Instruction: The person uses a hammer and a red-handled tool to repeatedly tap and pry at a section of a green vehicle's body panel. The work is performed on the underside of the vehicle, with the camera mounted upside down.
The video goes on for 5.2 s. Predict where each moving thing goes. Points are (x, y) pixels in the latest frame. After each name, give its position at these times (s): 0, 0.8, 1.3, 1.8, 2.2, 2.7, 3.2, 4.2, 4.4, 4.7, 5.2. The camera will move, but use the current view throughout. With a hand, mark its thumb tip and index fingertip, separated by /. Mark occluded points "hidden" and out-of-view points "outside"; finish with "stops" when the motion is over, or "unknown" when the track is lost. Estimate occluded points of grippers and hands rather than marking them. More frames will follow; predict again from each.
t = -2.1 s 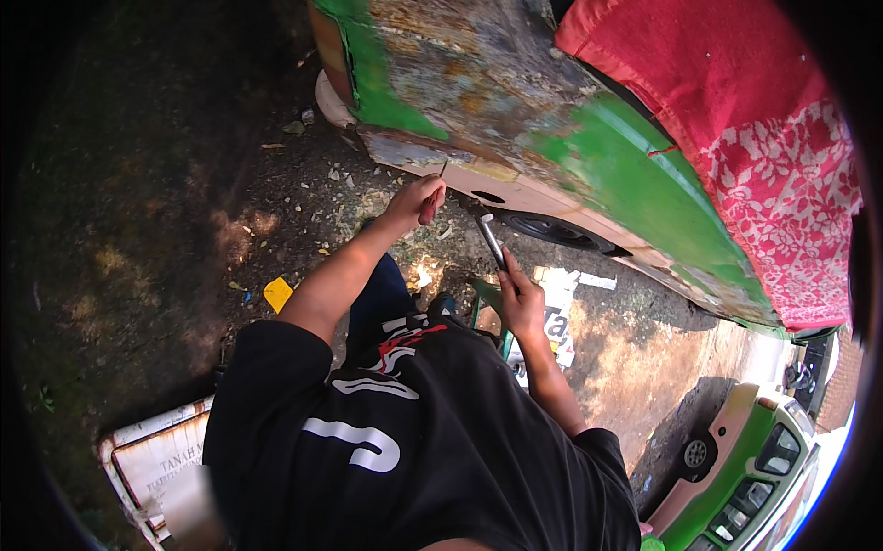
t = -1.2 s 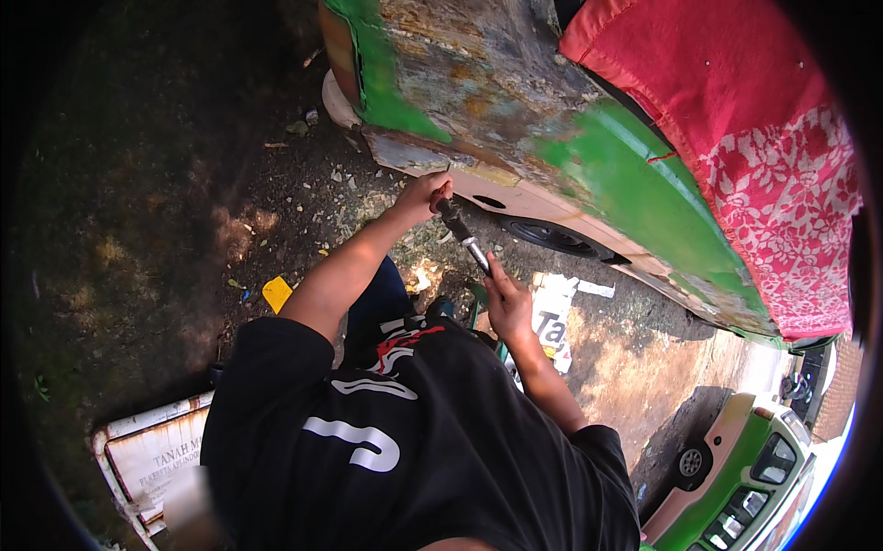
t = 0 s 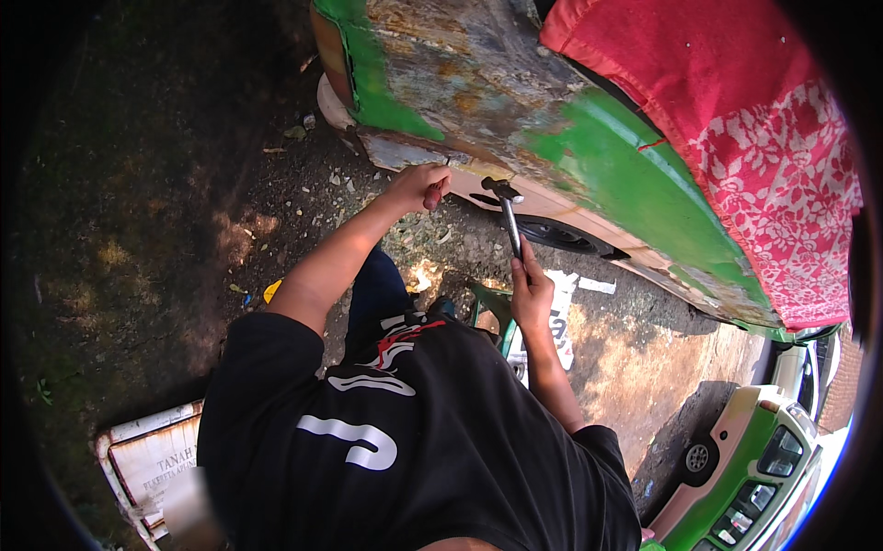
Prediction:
hammer with metal shaft: (509, 218) (492, 236) (501, 230) (500, 232) (491, 230) (452, 220) (479, 223) (489, 227) (472, 234) (458, 233) (478, 190)
red-handled screwdriver: (436, 189) (445, 177) (435, 197) (428, 196) (425, 192) (433, 174) (434, 191) (429, 188) (430, 186) (436, 175) (442, 146)
left hand: (441, 191)/(440, 186) (451, 176)/(448, 174) (443, 197)/(445, 192) (434, 194)/(436, 188) (432, 194)/(432, 185) (440, 176)/(438, 173) (437, 189)/(437, 181) (435, 191)/(433, 184) (435, 188)/(433, 182) (439, 177)/(438, 173) (447, 150)/(441, 154)
right hand: (514, 262)/(523, 239) (501, 269)/(505, 241) (509, 270)/(517, 246) (509, 271)/(510, 268) (503, 270)/(506, 266) (481, 264)/(478, 237) (493, 264)/(496, 237) (501, 268)/(507, 244) (494, 275)/(495, 250) (483, 269)/(479, 247) (495, 236)/(498, 207)

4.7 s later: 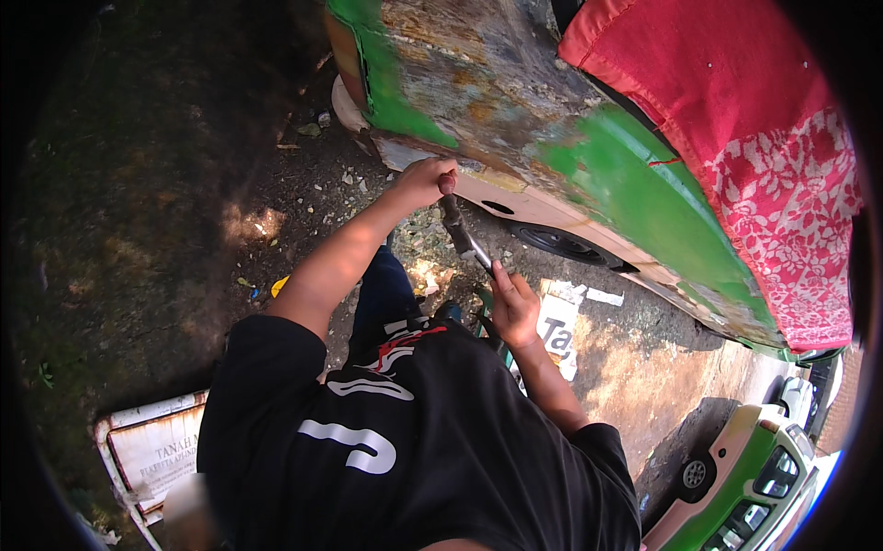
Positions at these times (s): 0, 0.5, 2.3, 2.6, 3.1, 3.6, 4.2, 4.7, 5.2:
hammer with metal shaft: (466, 241) (489, 199) (521, 222) (524, 230) (513, 236) (495, 243) (465, 246) (476, 219) (488, 242)
red-handled screwdriver: (447, 180) (455, 151) (430, 197) (439, 198) (444, 204) (448, 207) (449, 199) (453, 184) (423, 203)
left hand: (450, 183)/(450, 178) (459, 155)/(453, 159) (447, 191)/(442, 192) (453, 192)/(450, 196) (455, 200)/(455, 195) (459, 192)/(458, 199) (461, 188)/(460, 196) (461, 191)/(457, 188) (440, 196)/(439, 194)
right hand: (490, 278)/(488, 256) (503, 245)/(508, 217) (524, 266)/(525, 259) (528, 272)/(529, 264) (520, 276)/(521, 271) (508, 283)/(515, 268) (493, 287)/(495, 264) (498, 268)/(502, 247) (497, 279)/(503, 265)

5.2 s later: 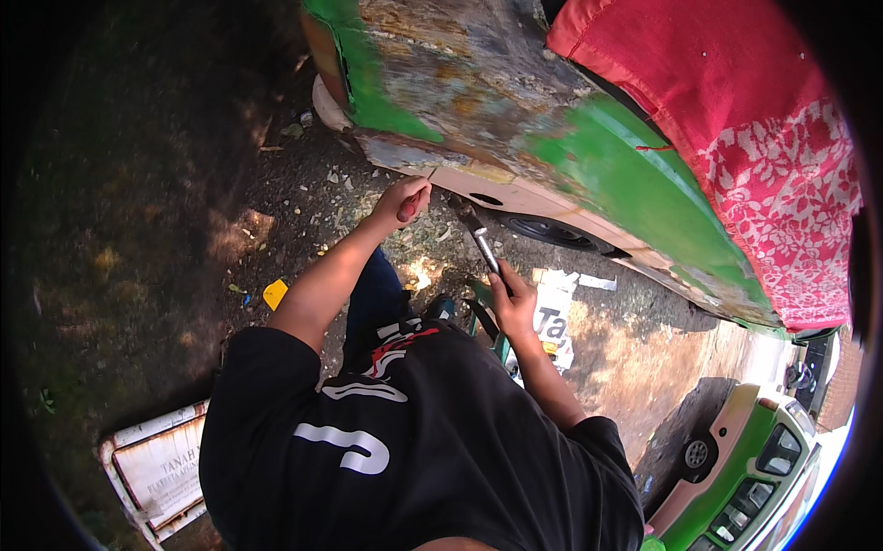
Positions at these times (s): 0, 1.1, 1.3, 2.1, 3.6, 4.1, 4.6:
hammer with metal shaft: (480, 238) (459, 255) (457, 245) (470, 214) (451, 256) (462, 249) (468, 238)
red-handled screwdriver: (413, 201) (435, 192) (437, 189) (443, 169) (438, 195) (433, 192) (424, 192)
left hand: (429, 194)/(428, 191) (444, 191)/(442, 190) (447, 188)/(444, 186) (453, 175)/(450, 174) (445, 179)/(447, 190) (444, 188)/(442, 192) (438, 188)/(437, 186)
right hand: (491, 276)/(497, 261) (483, 280)/(489, 269) (479, 277)/(484, 266) (481, 253)/(488, 246) (478, 286)/(485, 275) (481, 277)/(486, 269) (483, 274)/(488, 269)

